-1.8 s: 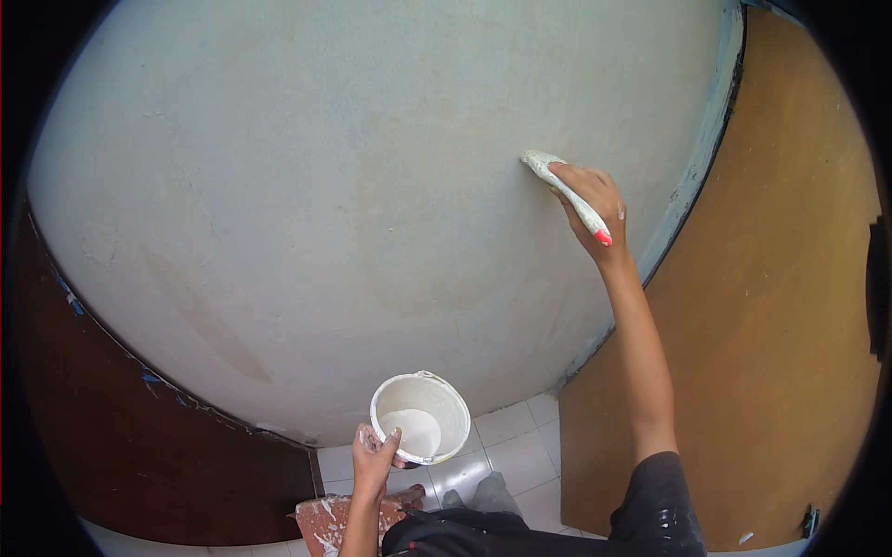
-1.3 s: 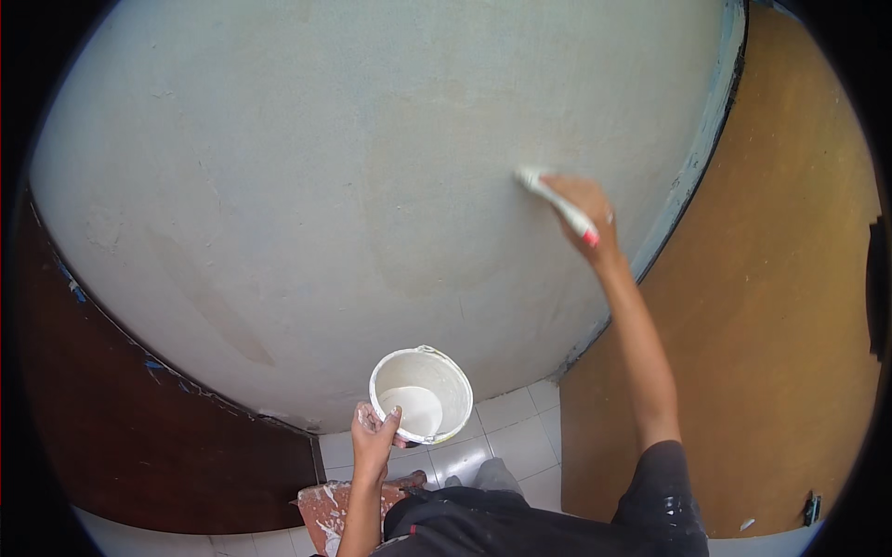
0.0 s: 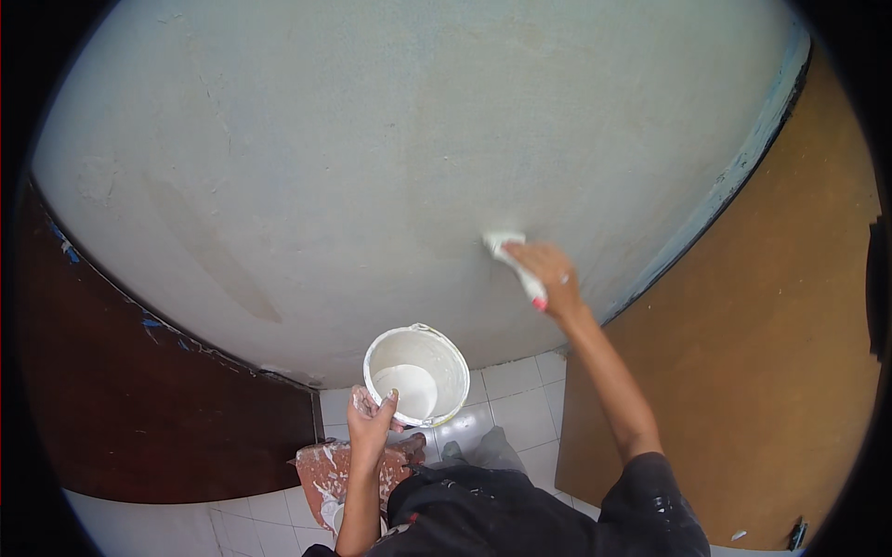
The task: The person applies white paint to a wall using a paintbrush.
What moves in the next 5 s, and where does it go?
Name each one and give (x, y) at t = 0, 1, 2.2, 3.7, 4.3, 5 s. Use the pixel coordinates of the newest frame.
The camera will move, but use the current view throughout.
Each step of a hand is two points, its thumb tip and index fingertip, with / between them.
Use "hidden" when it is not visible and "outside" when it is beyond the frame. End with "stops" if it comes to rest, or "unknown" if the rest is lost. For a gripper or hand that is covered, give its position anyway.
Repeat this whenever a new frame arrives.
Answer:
white paintbrush with red handle tip: (516, 263) (477, 359) (466, 363) (516, 182) (508, 203) (504, 278)
right hand: (523, 269)/(508, 248) (457, 356)/(463, 343) (459, 368)/(462, 350) (531, 183)/(497, 147) (520, 203)/(495, 171) (509, 281)/(493, 258)

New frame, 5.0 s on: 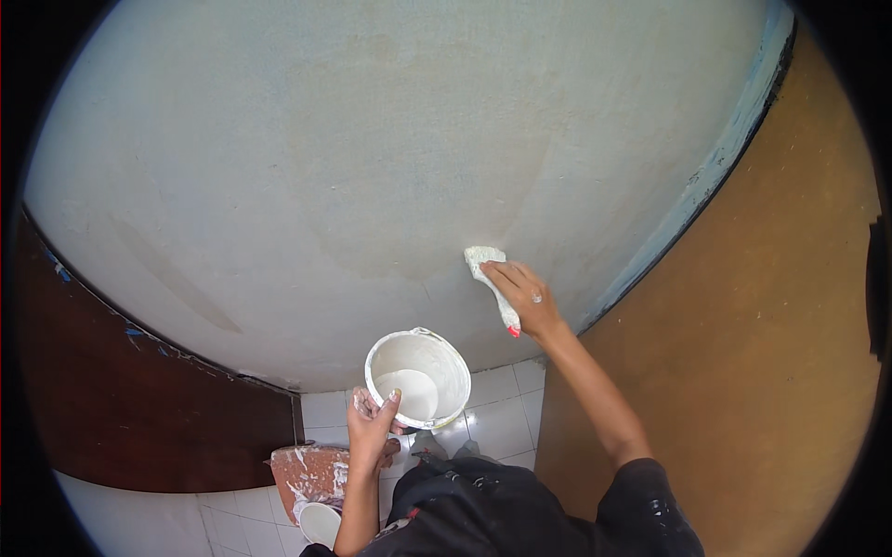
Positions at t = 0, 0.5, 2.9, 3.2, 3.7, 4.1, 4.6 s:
white paintbrush with red handle tip: (496, 287) (507, 282) (472, 276) (488, 195) (507, 120) (465, 214) (452, 235)
right hand: (501, 289)/(486, 267) (516, 280)/(502, 256) (482, 274)/(467, 251) (496, 198)/(484, 166) (507, 139)/(494, 96) (474, 227)/(456, 190) (466, 232)/(446, 201)

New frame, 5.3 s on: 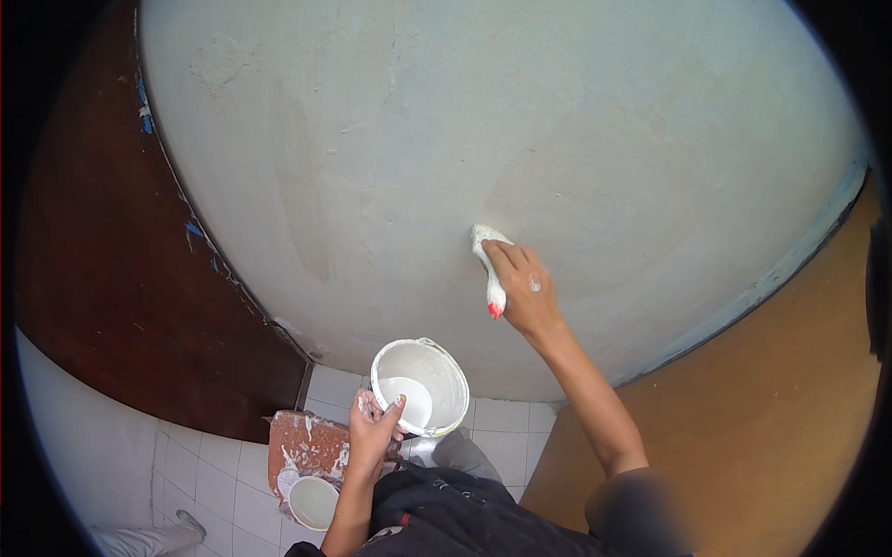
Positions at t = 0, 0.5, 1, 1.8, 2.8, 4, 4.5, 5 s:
white paintbrush with red handle tip: (489, 267) (491, 277) (515, 241) (479, 307) (437, 376) (513, 375) (552, 230) (595, 173)
left hand: (402, 400)/(382, 403) (403, 399)/(382, 405) (396, 399)/(379, 403) (398, 398)/(382, 401) (406, 422)/(388, 413) (403, 404)/(383, 401) (394, 397)/(381, 396) (393, 394)/(378, 392)
right hand: (505, 271)/(493, 236) (503, 284)/(492, 252) (522, 247)/(519, 210) (480, 314)/(480, 286) (424, 369)/(437, 361) (500, 363)/(517, 348) (559, 228)/(550, 199) (592, 178)/(580, 142)

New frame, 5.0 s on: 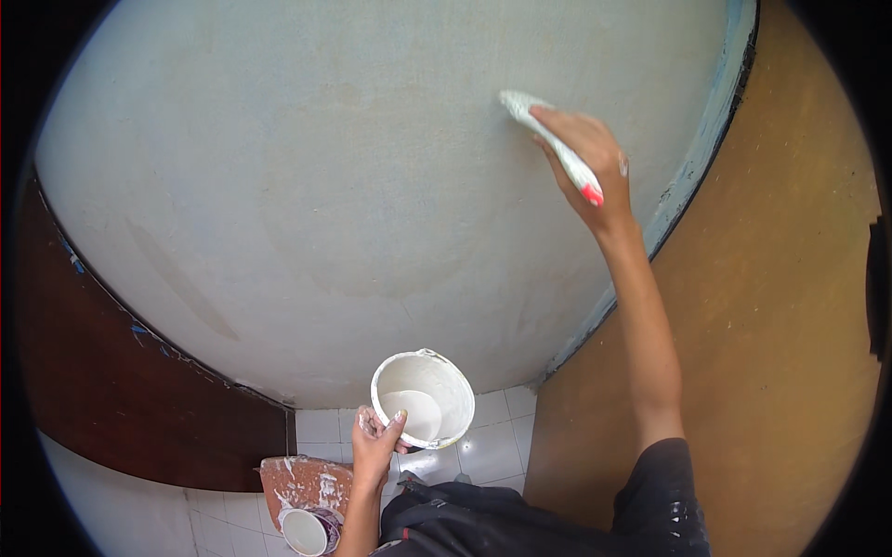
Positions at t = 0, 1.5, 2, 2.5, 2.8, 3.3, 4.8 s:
white paintbrush with red handle tip: (551, 142) (512, 258) (529, 220) (540, 231) (492, 308) (511, 280) (546, 171)
small white paint bucket with handle: (422, 398) (421, 393) (415, 382) (406, 378) stops
left hand: (402, 415)/(386, 419) (400, 409)/(382, 415) (392, 397)/(373, 403) (383, 390)/(366, 392) stops
right hand: (547, 147)/(532, 115) (521, 260)/(507, 237) (533, 221)/(523, 191) (535, 234)/(524, 205) (500, 308)/(491, 286) (514, 279)/(506, 258) (530, 169)/(525, 150)

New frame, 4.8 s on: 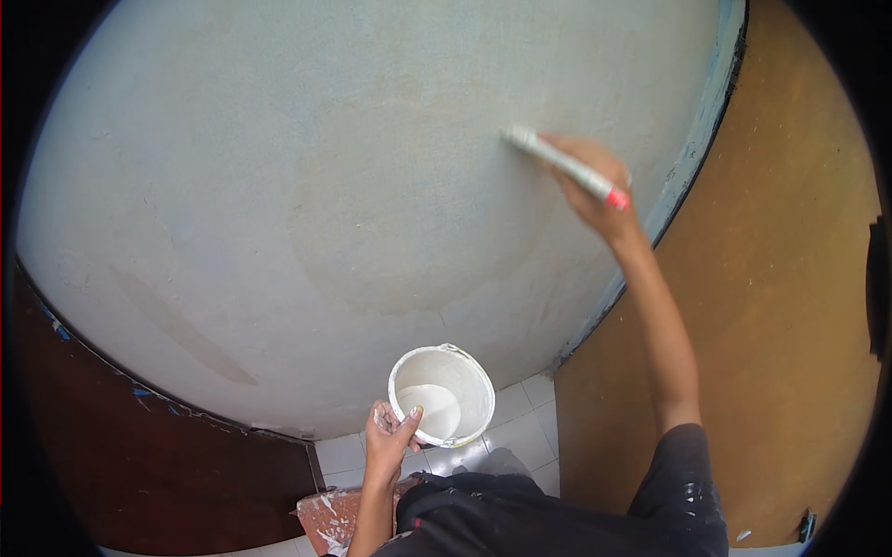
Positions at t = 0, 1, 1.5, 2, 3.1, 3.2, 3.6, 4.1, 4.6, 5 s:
white paintbrush with red handle tip: (564, 164) (537, 247) (555, 233) (567, 204) (567, 163) (560, 169) (556, 219) (544, 222) (545, 194) (597, 34)
right hand: (549, 165)/(542, 146) (540, 249)/(526, 227) (557, 223)/(550, 206) (567, 197)/(559, 179) (548, 169)/(543, 147) (550, 166)/(543, 139) (547, 222)/(537, 201) (546, 227)/(530, 202) (546, 194)/(527, 163) (579, 34)/(564, 11)

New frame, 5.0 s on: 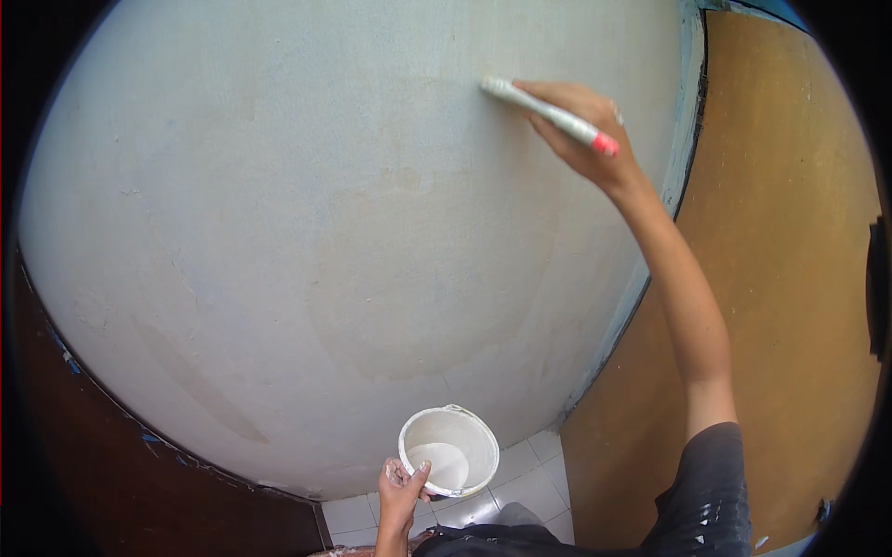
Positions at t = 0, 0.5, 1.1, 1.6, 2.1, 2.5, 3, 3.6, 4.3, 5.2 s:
white paintbrush with red handle tip: (546, 113) (526, 83) (506, 111) (488, 85) (469, 76) (431, 197) (417, 308) (491, 402) (437, 430) (542, 390)
small white paint bucket with handle: (449, 451) (448, 452) (448, 450) (449, 451) (449, 451) (448, 449) (450, 452) (441, 439) (432, 440) (444, 444)
left hand: (427, 465)/(408, 472) (427, 465)/(410, 470) (428, 466)/(411, 470) (430, 466)/(416, 470) (431, 466)/(415, 473) (430, 464)/(415, 471) (431, 466)/(415, 474) (430, 467)/(411, 471) (437, 481)/(410, 483) (432, 472)/(412, 480)
right hand: (531, 116)/(516, 97) (510, 105)/(490, 76) (496, 121)/(476, 92) (473, 113)/(452, 84) (459, 108)/(437, 75) (434, 213)/(406, 187) (428, 302)/(399, 281) (470, 401)/(469, 389) (420, 433)/(428, 419) (532, 382)/(539, 370)

